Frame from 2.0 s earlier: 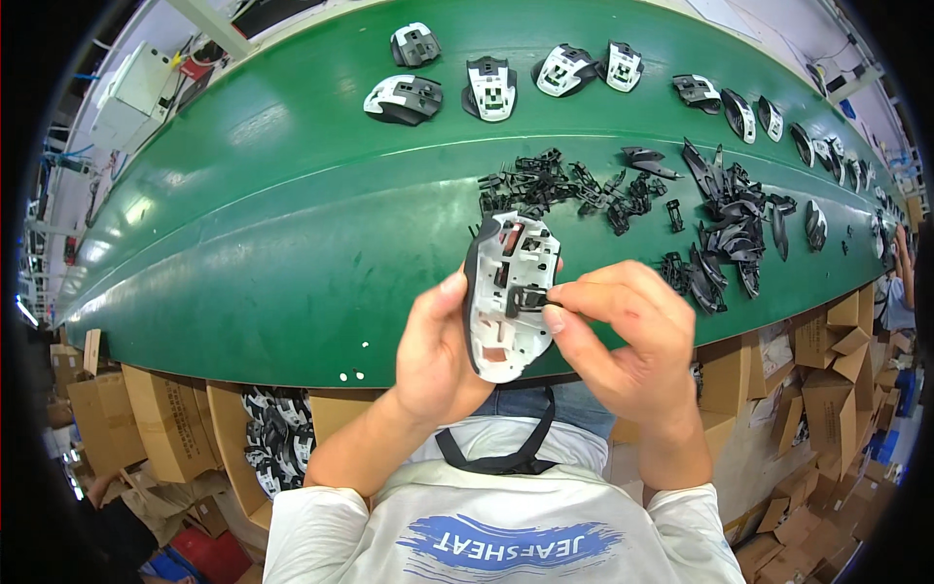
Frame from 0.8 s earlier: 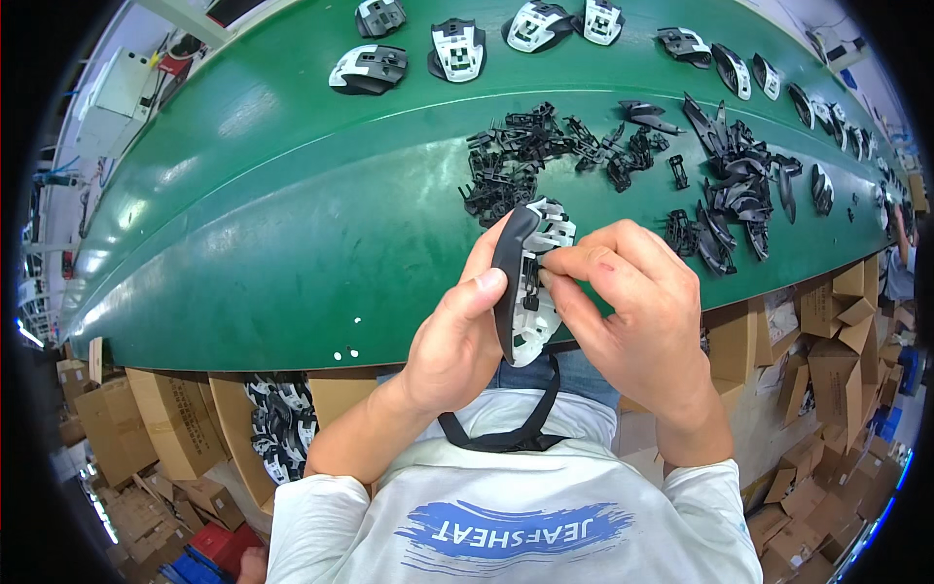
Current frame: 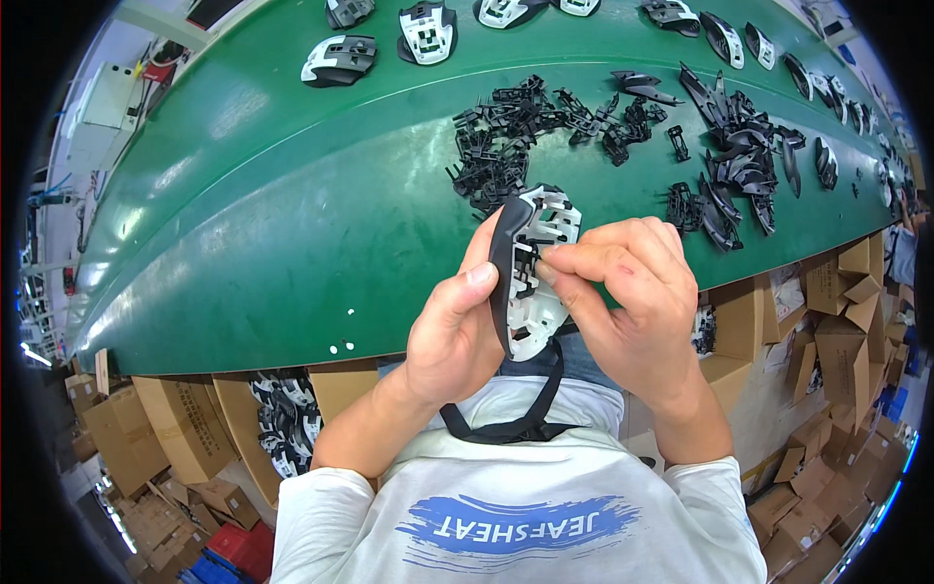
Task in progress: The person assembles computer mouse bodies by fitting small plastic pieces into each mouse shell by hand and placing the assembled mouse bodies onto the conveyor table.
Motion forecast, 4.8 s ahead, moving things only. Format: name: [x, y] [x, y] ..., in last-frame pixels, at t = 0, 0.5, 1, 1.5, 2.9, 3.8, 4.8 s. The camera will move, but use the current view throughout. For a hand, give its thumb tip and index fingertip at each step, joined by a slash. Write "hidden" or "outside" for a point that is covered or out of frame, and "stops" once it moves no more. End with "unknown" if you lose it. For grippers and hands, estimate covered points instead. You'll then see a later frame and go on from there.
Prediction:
white and black mouse shell: [531, 272] [525, 275] [520, 268] [459, 247] [436, 219] [235, 433] hidden
white and black mouse shell: [339, 60] [339, 60] [339, 60] [339, 60] [339, 60] [339, 60] [270, 88]
small black plastic bracket: [527, 270] [518, 271] [514, 263] [463, 239] [427, 217] hidden hidden
left hand: [482, 266]/[530, 204] [484, 270]/[527, 213] [470, 263]/[523, 204] [405, 266]/[465, 227] [336, 210]/[401, 138] [232, 431]/[229, 420] [282, 68]/[269, 69]
right hand: [554, 274]/[562, 263] [550, 281]/[544, 263] [549, 307]/[541, 267] [482, 355]/[482, 294] [501, 328]/[497, 291] [562, 221]/[557, 178] [580, 216]/[591, 206]

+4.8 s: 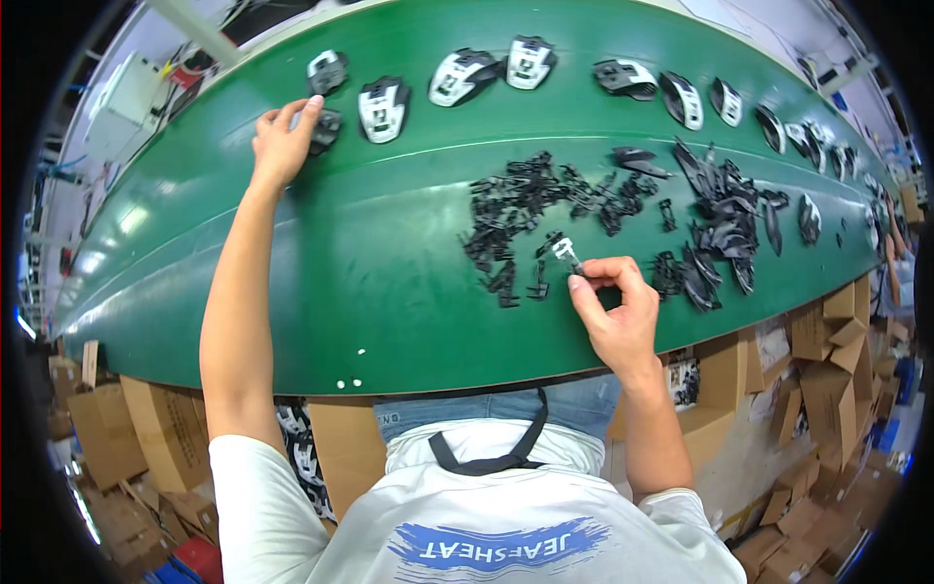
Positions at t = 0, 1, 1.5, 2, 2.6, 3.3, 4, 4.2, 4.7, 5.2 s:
white and black mouse shell: [312, 131] [466, 298] [486, 326] [462, 342] [456, 299] [505, 320] [499, 322] [516, 331] [519, 337] [516, 342]
small black plastic bracket: [563, 253] [467, 296] [521, 302] hidden hidden [505, 318] [498, 331] [510, 325] [515, 333] [513, 339]
left hand: [316, 106]/[302, 103] [414, 301]/[460, 250] [479, 367]/[457, 264] [437, 304]/[484, 275] [409, 318]/[450, 253] [452, 316]/[497, 247] [455, 321]/[497, 256] [465, 325]/[506, 266] [480, 325]/[515, 270] [481, 325]/[517, 273]
right hand: [577, 282]/[588, 273] [488, 301]/[508, 284] [535, 295]/[545, 270] [513, 299]/[519, 277] [518, 318]/[530, 287] [515, 321]/[527, 321] [522, 336]/[537, 349] [530, 339]/[543, 351] [535, 346]/[551, 352] [534, 344]/[543, 348]

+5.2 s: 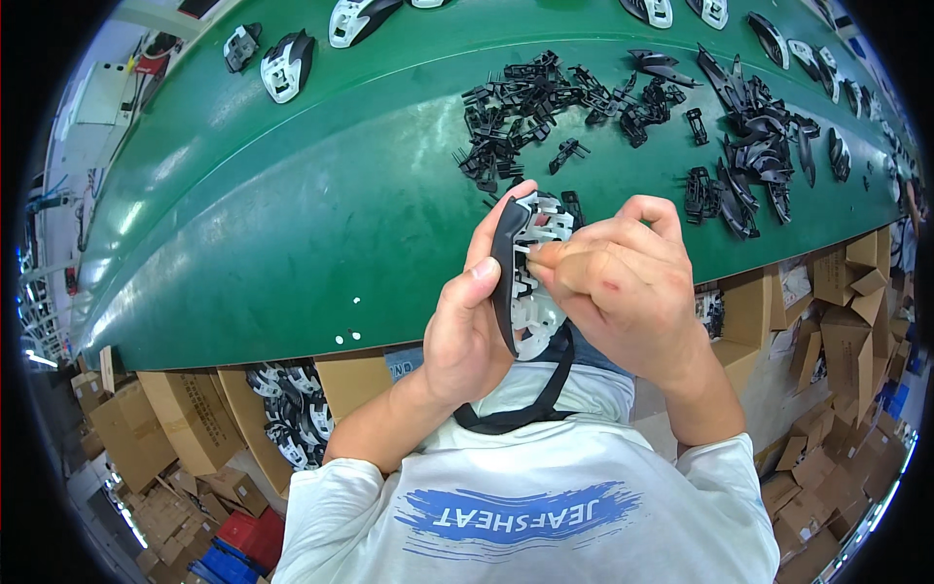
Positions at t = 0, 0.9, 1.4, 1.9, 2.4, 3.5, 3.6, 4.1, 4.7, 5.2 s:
white and black mouse shell: [530, 274] [528, 253] [524, 263] [533, 259] [513, 256] hidden hidden hidden hidden hidden
white and black mouse shell: [241, 47] [241, 47] [241, 47] [241, 47] [241, 47] [241, 47] [241, 47] [190, 68] [408, 224] [471, 270]
small black plastic bracket: [525, 272] [516, 247] [514, 248] [511, 249] [508, 250] hidden hidden hidden hidden hidden
small black plastic bracket: [572, 207] [572, 207] [572, 207] [572, 207] [572, 207] [613, 194] [609, 197] [611, 213] [445, 250] [468, 277]
left hand: [484, 256]/[524, 190] [464, 245]/[514, 175] [493, 287]/[504, 174] [515, 281]/[511, 186] [408, 238]/[492, 177] [253, 432]/[237, 440] [206, 395]/[191, 398] [212, 63]/[182, 81] [324, 229]/[405, 164] [424, 326]/[464, 171]
right hand: [552, 276]/[564, 281] [544, 349]/[549, 292] [522, 368]/[528, 297] [540, 341]/[531, 296] [537, 358]/[546, 310] [635, 205]/[634, 191] [632, 207]/[632, 195] [631, 220]/[636, 206] [485, 255]/[489, 218] [513, 298]/[514, 271]

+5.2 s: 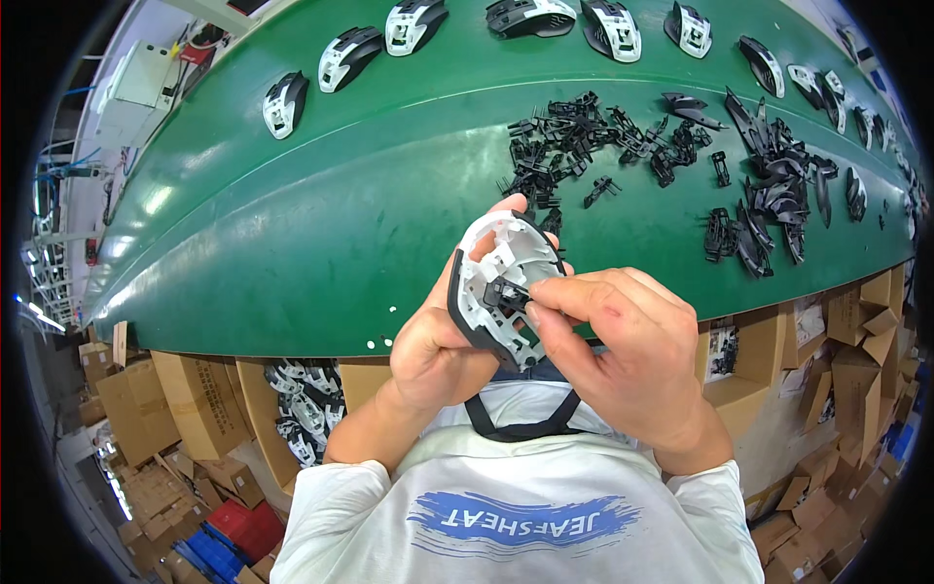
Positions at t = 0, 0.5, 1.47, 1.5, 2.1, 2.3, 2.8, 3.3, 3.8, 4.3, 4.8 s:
white and black mouse shell: [504, 289] [500, 295] [491, 307] [491, 308] [549, 355] [533, 308] [539, 310] [516, 300] [485, 282] [242, 443] hidden
small black plastic bracket: [506, 295] [509, 299] [496, 311] [496, 312] [550, 343] [529, 305] [539, 302] [514, 298] [477, 279] hidden hidden
left hand: [464, 335]/[508, 199] [476, 360]/[506, 202] [480, 344]/[475, 216] [483, 341]/[478, 217] [488, 286]/[573, 279] [451, 267]/[542, 230] [520, 341]/[526, 226] [487, 315]/[502, 228] [367, 257]/[459, 194] [243, 428]/[233, 426] [196, 336]/[178, 336]
right hand: [543, 317]/[548, 293] [549, 329]/[552, 316] [548, 335]/[538, 317] [548, 333]/[538, 312] [554, 304]/[527, 278] [590, 334]/[572, 297] [546, 406]/[541, 344] [530, 383]/[527, 335] [595, 310]/[599, 290] [619, 212]/[626, 194] [629, 201]/[633, 189]

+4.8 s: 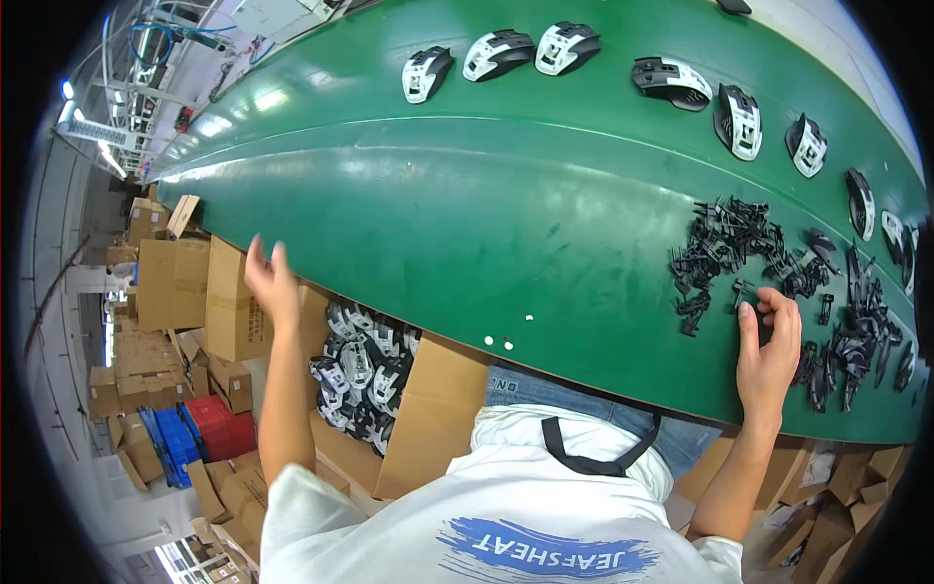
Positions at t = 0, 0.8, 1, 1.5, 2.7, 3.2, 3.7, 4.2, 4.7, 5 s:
white and black mouse shell: [426, 73] [423, 165] [521, 241] [683, 348] [685, 352] [684, 358] [692, 337] [682, 338] [378, 285] [282, 373]
small black plastic bracket: [744, 292] [744, 292] [733, 298] [719, 361] [712, 356] [710, 345] [708, 333] [691, 340] hidden hidden
left hand: [279, 247]/[259, 239] [378, 161]/[416, 147] [464, 225]/[523, 195] [652, 336]/[697, 293] [678, 365]/[692, 294] [679, 382]/[691, 300] [652, 312]/[704, 286] [619, 294]/[700, 290] [318, 304]/[351, 258] [291, 364]/[279, 358]
right hand: [752, 306]/[759, 296] [724, 302]/[739, 291] [729, 299]/[736, 293] [697, 365]/[728, 350] [652, 426]/[682, 384] [647, 430]/[671, 389] [649, 413]/[682, 385] [649, 424]/[664, 412] [725, 343]/[739, 330] [686, 330]/[704, 320]

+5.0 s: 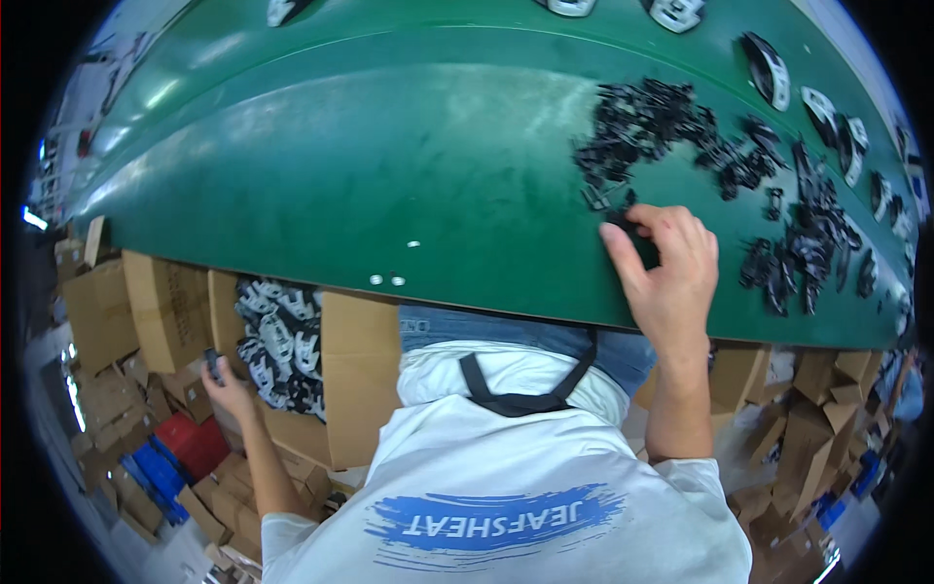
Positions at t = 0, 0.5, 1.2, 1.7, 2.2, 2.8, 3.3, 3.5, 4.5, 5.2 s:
white and black mouse shell: [287, 10] [287, 10] [254, 53] [542, 215] [607, 261] [606, 260] [605, 259] [605, 269] [603, 266] [593, 253]
small black plastic bracket: [622, 219] [706, 232] [706, 265] [586, 264] [614, 263] [626, 270] [613, 261] [615, 272] [614, 267] [595, 251]
left hand: [222, 354]/[211, 352] [186, 274]/[166, 272] [222, 62]/[244, 43] [440, 192]/[551, 172] [567, 223]/[633, 222] unknown
right hand: [615, 237]/[636, 224] [707, 246]/[714, 235] [707, 272]/[715, 261] [611, 287]/[627, 256] [646, 275]/[644, 260] [646, 270]/[661, 278] [628, 278]/[644, 281] [633, 283]/[639, 281] [591, 345]/[596, 300] [597, 327]/[586, 297]

